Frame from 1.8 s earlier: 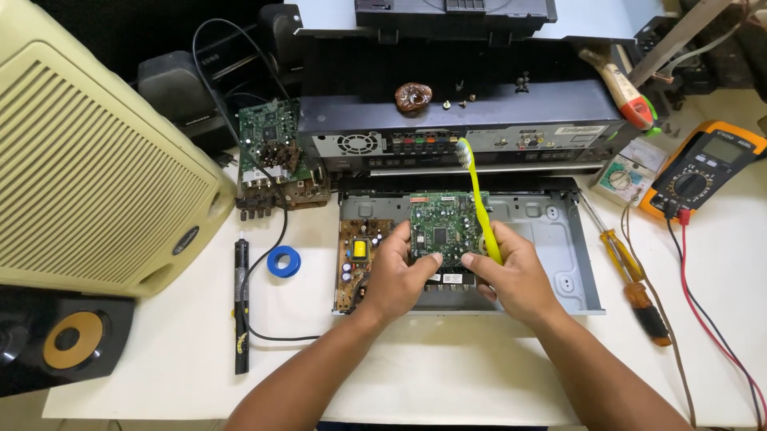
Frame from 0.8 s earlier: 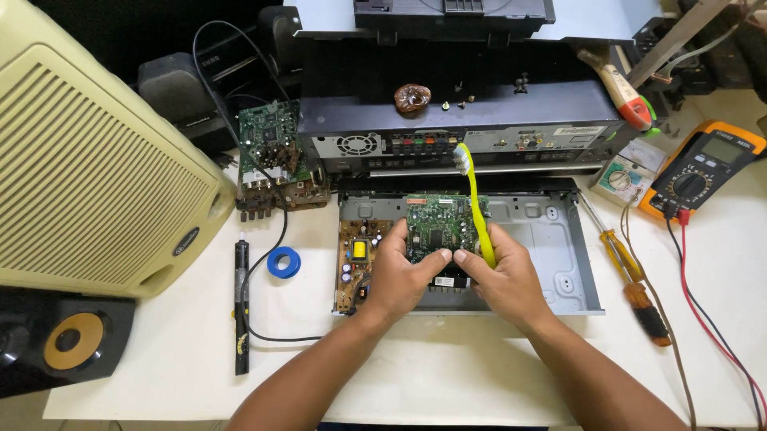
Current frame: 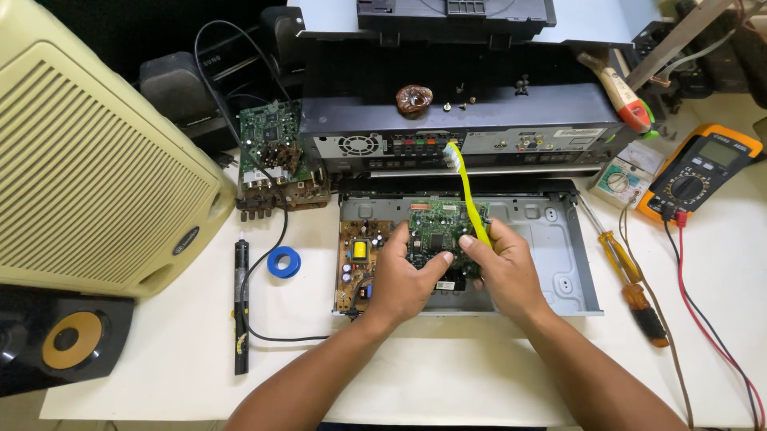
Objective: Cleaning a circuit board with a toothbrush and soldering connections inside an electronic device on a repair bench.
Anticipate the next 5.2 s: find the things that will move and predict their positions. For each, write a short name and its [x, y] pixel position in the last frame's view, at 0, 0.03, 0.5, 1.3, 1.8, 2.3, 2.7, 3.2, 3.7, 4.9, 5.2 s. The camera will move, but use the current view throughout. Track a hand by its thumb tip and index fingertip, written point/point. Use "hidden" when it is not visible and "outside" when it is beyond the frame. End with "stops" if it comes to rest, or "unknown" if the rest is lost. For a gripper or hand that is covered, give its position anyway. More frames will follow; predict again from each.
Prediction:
yellow-green toothbrush: [470, 204] [470, 204] [469, 203] [502, 205] [521, 225] [515, 233] [517, 231] [530, 221] [485, 276] [512, 260] [512, 261]
left hand: [456, 254]/[432, 215] [457, 254]/[431, 214] [457, 254]/[428, 213] [457, 254]/[423, 214] [459, 252]/[414, 217] [459, 253]/[414, 217] [460, 252]/[417, 216] [462, 257]/[424, 216] [453, 262]/[441, 226] [416, 236]/[433, 225] [421, 235]/[445, 235]
right hand: [463, 237]/[462, 240] [462, 238]/[462, 240] [461, 238]/[463, 240] [490, 231]/[480, 225] [485, 231]/[488, 216] [482, 232]/[486, 218] [485, 231]/[488, 216] [491, 213]/[491, 199] [467, 235]/[453, 229] [469, 232]/[468, 221] [470, 233]/[468, 225]

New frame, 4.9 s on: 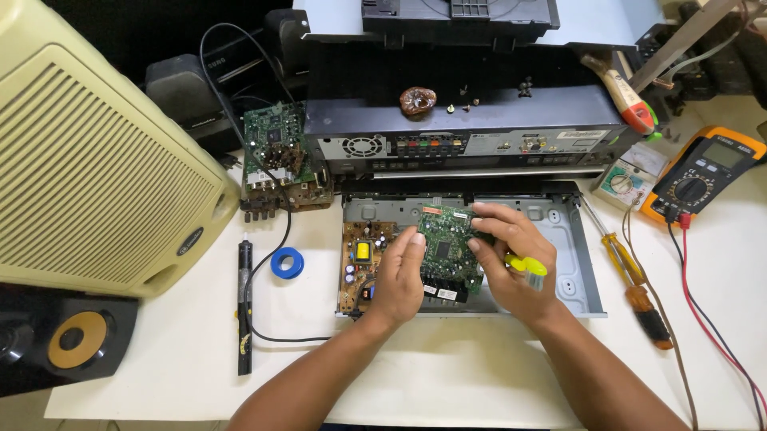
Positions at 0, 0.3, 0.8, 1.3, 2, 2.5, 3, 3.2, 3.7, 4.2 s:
left hand: [419, 237]/[436, 226] [424, 237]/[448, 237] [404, 239]/[423, 226] [430, 244]/[446, 229] [413, 241]/[420, 232] [413, 253]/[424, 230] [440, 258]/[453, 234] stops

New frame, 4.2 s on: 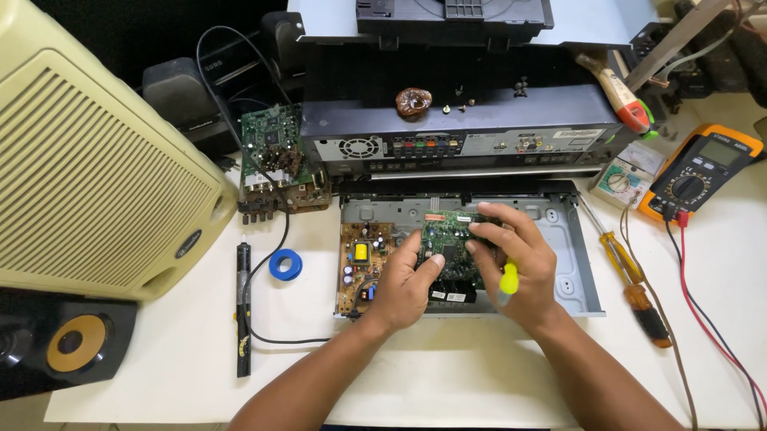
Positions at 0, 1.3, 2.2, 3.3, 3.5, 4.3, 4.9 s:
yellow-green toothbrush: [511, 271] [465, 277] [455, 284] [456, 274] [451, 275] stops
left hand: [441, 257]/[454, 232] [447, 258]/[457, 233] [442, 261]/[456, 248] [449, 263]/[459, 241] stops
right hand: [474, 238]/[470, 229] [466, 237]/[459, 230] [476, 248]/[450, 237] [466, 237]/[459, 234] stops

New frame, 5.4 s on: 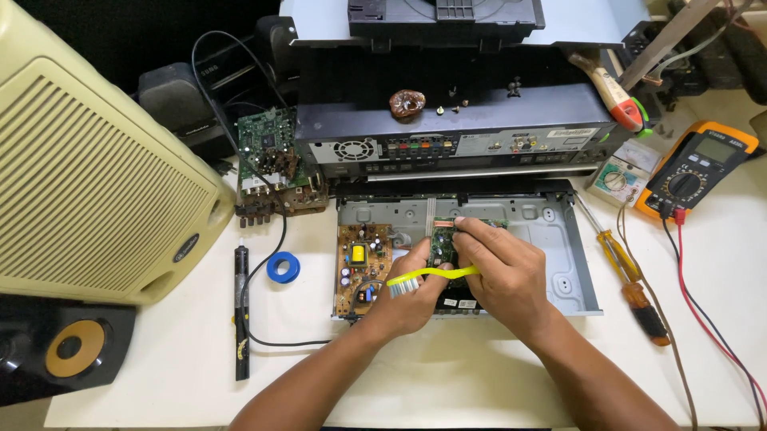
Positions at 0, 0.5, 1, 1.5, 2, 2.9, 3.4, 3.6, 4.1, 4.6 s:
green circuit board: [465, 256] [464, 258] [442, 240] [453, 229] [452, 226] [455, 228] [440, 234] [436, 239] stops
yellow-green toothbrush: [441, 283] [438, 282] [535, 239] [526, 223] [512, 221] [504, 222] [489, 222] [484, 227] stops
left hand: [447, 266]/[453, 251] [446, 267]/[454, 252] [416, 254]/[420, 231] [437, 274]/[418, 221] [449, 278]/[415, 214] [451, 281]/[420, 212] [434, 265]/[415, 220] [438, 264]/[425, 235] stops
right hand: [458, 240]/[451, 239] [456, 246]/[443, 240] [503, 236]/[492, 223] [488, 247]/[483, 244] [486, 241]/[482, 243] [474, 244]/[486, 243] [468, 252]/[473, 251] [466, 257]/[470, 256] stops

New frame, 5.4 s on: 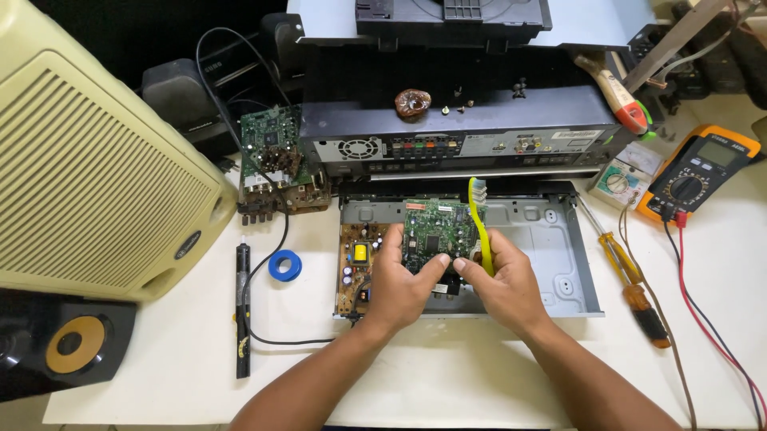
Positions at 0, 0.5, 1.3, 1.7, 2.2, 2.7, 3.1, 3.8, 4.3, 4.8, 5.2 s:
green circuit board: [439, 242] [438, 243] [454, 235] [449, 238] [449, 238] [448, 239] [446, 243] [443, 249] [442, 251] [453, 241] [447, 239]
yellow-green toothbrush: [482, 231] [482, 232] [501, 222] [494, 226] [496, 222] [495, 224] [492, 227] [487, 236] [484, 238] [502, 221] [490, 224]
left hand: [447, 262]/[431, 234] [440, 258]/[427, 226] [424, 261]/[424, 219] [436, 262]/[434, 212] [432, 259]/[437, 216] [433, 275]/[443, 230] [420, 283]/[404, 231] [434, 280]/[424, 209] [436, 278]/[420, 210] [435, 279]/[433, 217] [432, 273]/[428, 220]
right hand: [457, 257]/[465, 257] [454, 260]/[466, 263] [469, 248]/[485, 255] [460, 251]/[479, 258] [460, 253]/[479, 259] [469, 253]/[486, 258] [466, 257]/[485, 258] [472, 261]/[473, 251] [469, 263]/[469, 249] [479, 251]/[489, 246] [470, 252]/[481, 252]

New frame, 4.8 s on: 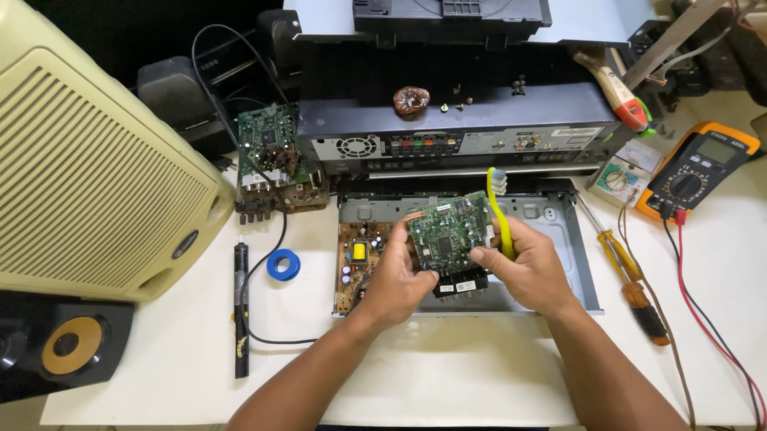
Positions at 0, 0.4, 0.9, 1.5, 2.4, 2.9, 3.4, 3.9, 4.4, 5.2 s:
green circuit board: [452, 239] [446, 238] [450, 235] [462, 227] [461, 228] [462, 228] [458, 231] [456, 231] [456, 231] [461, 239]
yellow-green toothbrush: [501, 219] [489, 222] [494, 218] [509, 211] [510, 214] [509, 212] [505, 216] [505, 216] [505, 218] [542, 209]
left hand: [434, 278]/[432, 216] [432, 272]/[427, 219] [436, 259]/[435, 221] [418, 262]/[427, 221] [418, 258]/[427, 223] [410, 260]/[422, 225] [415, 254]/[425, 227] stops
right hand: [479, 249]/[489, 245] [470, 250]/[481, 251] [472, 249]/[480, 249] [483, 241]/[496, 243] [480, 242]/[495, 246] [482, 243]/[495, 242] [479, 245]/[493, 245] [476, 245]/[490, 249] [486, 240]/[491, 243] [512, 230]/[506, 204]

